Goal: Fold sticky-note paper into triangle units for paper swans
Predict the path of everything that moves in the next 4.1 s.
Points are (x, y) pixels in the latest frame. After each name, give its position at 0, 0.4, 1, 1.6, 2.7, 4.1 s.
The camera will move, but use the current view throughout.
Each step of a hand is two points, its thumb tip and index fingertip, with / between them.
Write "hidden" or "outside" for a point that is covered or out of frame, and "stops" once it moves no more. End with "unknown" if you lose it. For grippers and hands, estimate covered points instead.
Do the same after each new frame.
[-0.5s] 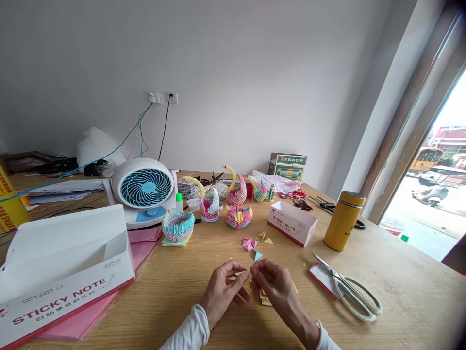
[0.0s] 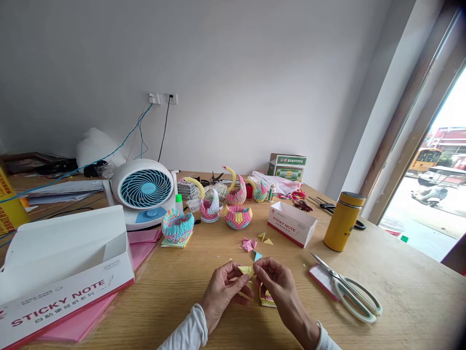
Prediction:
yellow folded paper triangle: (247, 271) (249, 277) (249, 277) (250, 280) (243, 276) (248, 283)
left hand: (251, 274)/(248, 275) (252, 277)/(247, 279) (250, 272)/(245, 274) (251, 273)/(245, 277) (246, 280)/(242, 277) (253, 284)/(255, 289)
right hand: (253, 266)/(254, 272) (248, 270)/(249, 280) (250, 270)/(250, 283) (248, 272)/(248, 286) (243, 280)/(245, 283) (253, 279)/(246, 276)

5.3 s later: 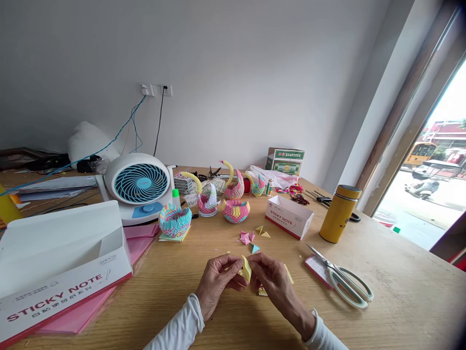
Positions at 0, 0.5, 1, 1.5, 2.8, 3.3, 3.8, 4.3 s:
left hand: (246, 261)/(246, 266) (247, 262)/(244, 271) (250, 267)/(249, 273) (252, 271)/(248, 272) (250, 266)/(247, 273) (250, 269)/(245, 270) (237, 276)/(241, 281) (231, 296)/(240, 297)
right hand: (250, 262)/(245, 267) (248, 263)/(243, 270) (249, 261)/(244, 265) (250, 262)/(245, 266) (249, 262)/(246, 273) (248, 263)/(247, 264) (243, 276)/(242, 281) (236, 298)/(238, 301)

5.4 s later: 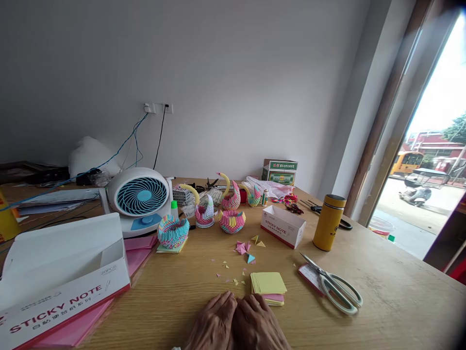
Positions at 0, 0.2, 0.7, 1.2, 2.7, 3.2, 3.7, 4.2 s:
yellow sticky-note sheet: (268, 283) (268, 283) (268, 283) (268, 283) (268, 283) (260, 276) (262, 275) (252, 274)
left hand: (226, 325)/(243, 297) (225, 316)/(240, 291) (229, 306)/(238, 285) (235, 314)/(241, 287) (239, 291)/(244, 267) (248, 287)/(252, 269) (247, 286)/(251, 268) (246, 277)/(246, 287)
right hand: (231, 313)/(231, 320) (230, 313)/(231, 313) (234, 305)/(232, 312) (239, 308)/(228, 309) (266, 289)/(261, 278) (266, 288)/(263, 284) (273, 267)/(272, 272) (254, 271)/(254, 271)

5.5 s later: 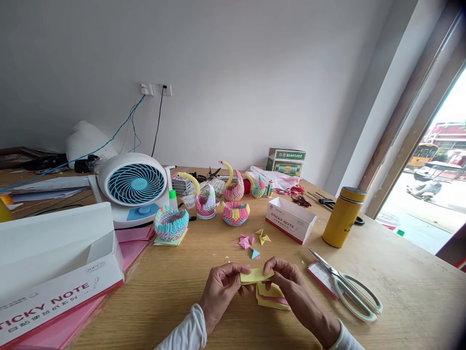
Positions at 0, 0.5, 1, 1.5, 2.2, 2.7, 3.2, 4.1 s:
yellow sticky-note sheet: (256, 276) (258, 276) (253, 271) (250, 274) (250, 276) (251, 283) (252, 287) (256, 277)
left hand: (251, 275)/(252, 277) (249, 272)/(248, 276) (249, 271)/(249, 270) (254, 277)/(253, 277) (255, 280)/(252, 274) (257, 288)/(257, 292) (263, 297)/(258, 309) (259, 285)/(254, 299)
right hand: (264, 269)/(266, 278) (266, 273)/(263, 278) (259, 275)/(259, 275) (258, 277)/(256, 280) (256, 277)/(255, 281) (257, 280)/(253, 273) (255, 282)/(253, 269) (258, 277)/(257, 258)

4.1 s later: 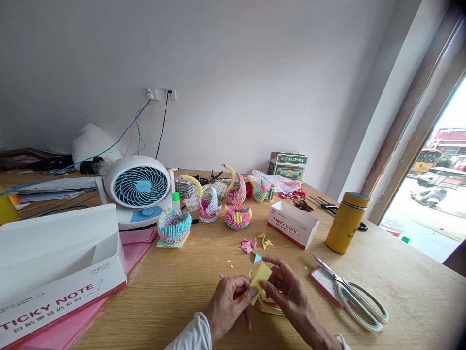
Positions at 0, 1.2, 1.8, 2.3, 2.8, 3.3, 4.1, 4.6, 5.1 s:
yellow sticky-note sheet: (259, 282) (253, 279) (255, 288) (253, 290) (252, 290) (252, 287) (255, 279) (252, 284) (257, 285)
left hand: (262, 289)/(257, 305) (257, 282)/(249, 291) (257, 282)/(253, 283) (254, 280)/(253, 282) (255, 281)/(253, 283) (251, 280)/(252, 281) (258, 280)/(262, 280) (254, 274)/(257, 284) (267, 298)/(263, 284)
right hand: (261, 282)/(260, 262) (257, 279)/(258, 288) (258, 280)/(259, 285) (256, 282)/(256, 288) (257, 282)/(256, 287) (256, 287)/(256, 286) (257, 284)/(259, 289) (260, 287)/(261, 295) (264, 275)/(262, 286)

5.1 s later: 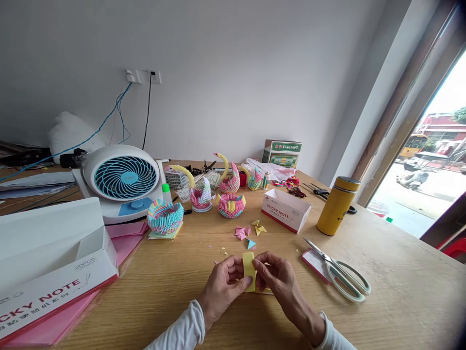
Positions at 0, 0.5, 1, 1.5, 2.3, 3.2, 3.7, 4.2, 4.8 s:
left hand: (258, 282)/(255, 269) (257, 279)/(258, 280) (250, 267)/(247, 280) (252, 269)/(247, 270) (248, 267)/(247, 266) (249, 264)/(247, 267) (251, 266)/(250, 265) (250, 263)/(249, 266) (250, 267)/(247, 274)
right hand: (255, 260)/(254, 270) (255, 260)/(258, 270) (251, 267)/(252, 272) (252, 267)/(253, 266) (252, 273)/(247, 268) (252, 266)/(249, 272) stops

